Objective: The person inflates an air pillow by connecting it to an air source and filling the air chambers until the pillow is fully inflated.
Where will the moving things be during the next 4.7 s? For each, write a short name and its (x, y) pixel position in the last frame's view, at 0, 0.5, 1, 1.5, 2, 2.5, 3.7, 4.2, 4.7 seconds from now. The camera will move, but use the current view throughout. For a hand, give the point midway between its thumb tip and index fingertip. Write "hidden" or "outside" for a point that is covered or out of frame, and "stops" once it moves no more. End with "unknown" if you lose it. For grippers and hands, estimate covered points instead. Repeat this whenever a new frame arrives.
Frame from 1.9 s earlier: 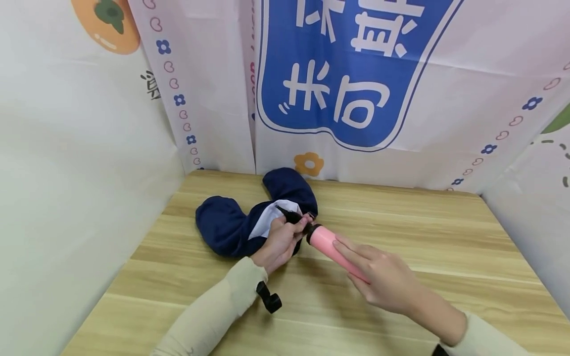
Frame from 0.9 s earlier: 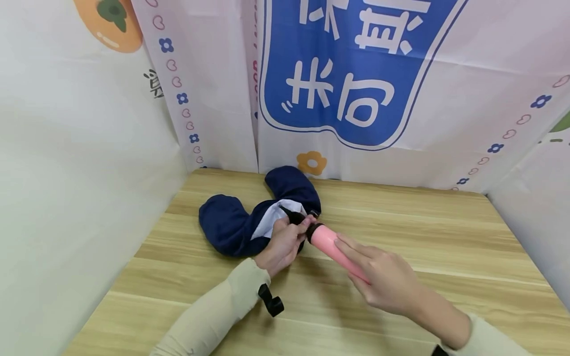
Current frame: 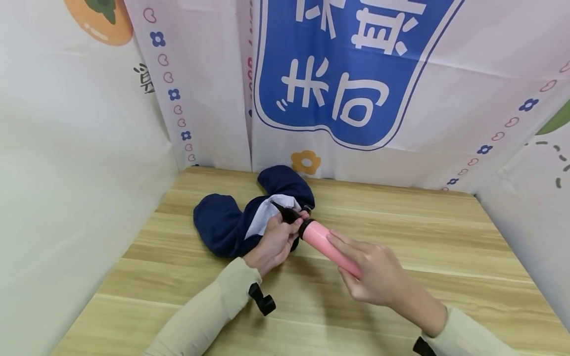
pink hand air pump with black nozzle: (322, 239) (354, 256) (323, 245) (349, 259) (328, 244) (349, 255) (352, 253) (329, 248) (347, 261)
right hand: (327, 254) (361, 272) (328, 260) (359, 279) (331, 260) (357, 277) (364, 275) (332, 266) (357, 279)

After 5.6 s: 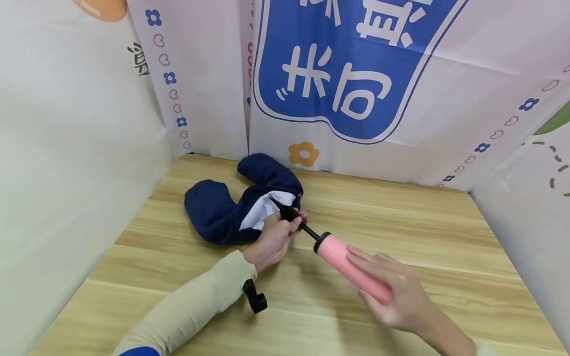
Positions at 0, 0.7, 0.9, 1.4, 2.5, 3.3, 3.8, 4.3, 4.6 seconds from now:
navy blue U-shaped inflatable neck pillow: (247, 203) (232, 196) (236, 200) (237, 200) (233, 199) (237, 202) stops
pink hand air pump with black nozzle: (337, 253) (343, 254) (329, 246) (329, 244) (344, 251) (331, 247) (320, 241) (336, 251) (329, 247)
left hand: (291, 214) (276, 203) (285, 211) (285, 207) (280, 203) (285, 208) (291, 216) (283, 208) (288, 213)
right hand: (346, 273) (357, 275) (339, 266) (337, 263) (356, 272) (342, 265) (327, 258) (347, 270) (337, 265)

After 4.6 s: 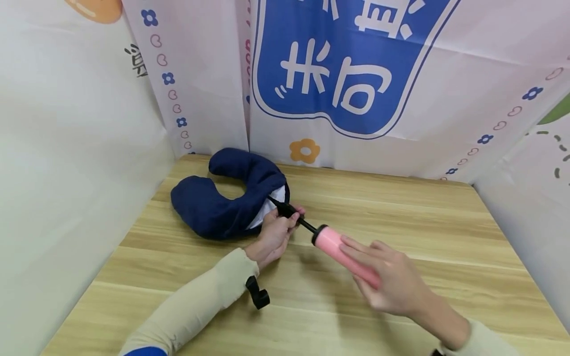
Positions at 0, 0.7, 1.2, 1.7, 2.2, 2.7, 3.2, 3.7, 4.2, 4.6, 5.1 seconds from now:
pink hand air pump with black nozzle: (331, 244) (343, 245) (309, 232) (346, 247) (316, 233) (346, 245) (319, 232) (343, 244) (318, 233) (349, 246) (317, 235)
left hand: (290, 211) (282, 200) (286, 212) (283, 204) (288, 210) (288, 202) (287, 206) (285, 201) (285, 205) (286, 200) (288, 209)
right hand: (340, 262) (356, 266) (315, 247) (359, 267) (319, 247) (357, 266) (323, 249) (355, 265) (321, 249) (361, 267) (321, 251)

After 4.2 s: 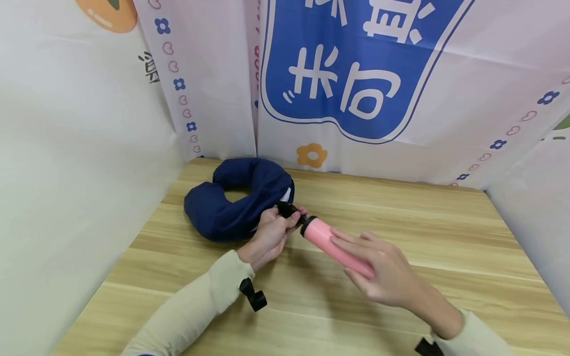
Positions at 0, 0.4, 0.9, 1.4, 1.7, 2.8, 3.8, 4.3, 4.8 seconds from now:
pink hand air pump with black nozzle: (325, 237) (357, 251) (324, 239) (352, 254) (324, 241) (317, 243) (323, 245) (349, 258) (326, 244)
right hand: (329, 254) (369, 273) (329, 256) (366, 277) (327, 258) (321, 261) (327, 265) (363, 281) (330, 262)

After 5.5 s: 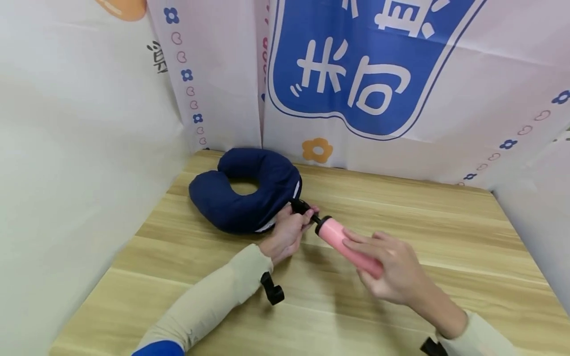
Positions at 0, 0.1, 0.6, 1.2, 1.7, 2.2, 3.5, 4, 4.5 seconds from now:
navy blue U-shaped inflatable neck pillow: (252, 204) (252, 204) (251, 199) (249, 190) (249, 190) (249, 190) (270, 194) (286, 198) (274, 195)
pink hand air pump with black nozzle: (339, 237) (330, 234) (330, 232) (332, 230) (333, 228) (337, 231) (360, 226) (376, 235) (432, 240)
left hand: (305, 210) (303, 209) (280, 204) (271, 192) (274, 194) (274, 193) (278, 199) (291, 204) (269, 200)
right hand: (342, 256) (333, 250) (331, 248) (333, 244) (339, 235) (306, 216) (322, 222) (337, 230) (388, 234)

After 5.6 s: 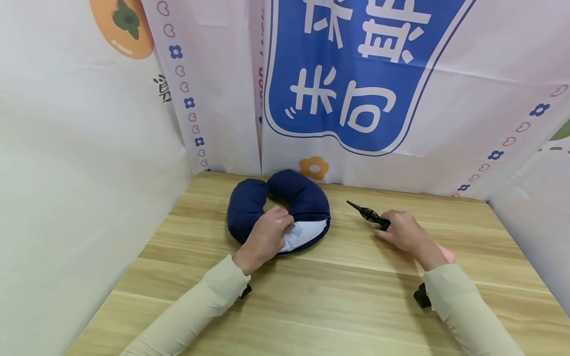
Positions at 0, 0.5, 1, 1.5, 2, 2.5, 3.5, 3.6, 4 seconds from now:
right hand: (369, 228) (366, 228) (368, 217) (334, 222) (298, 233) (290, 233) stops

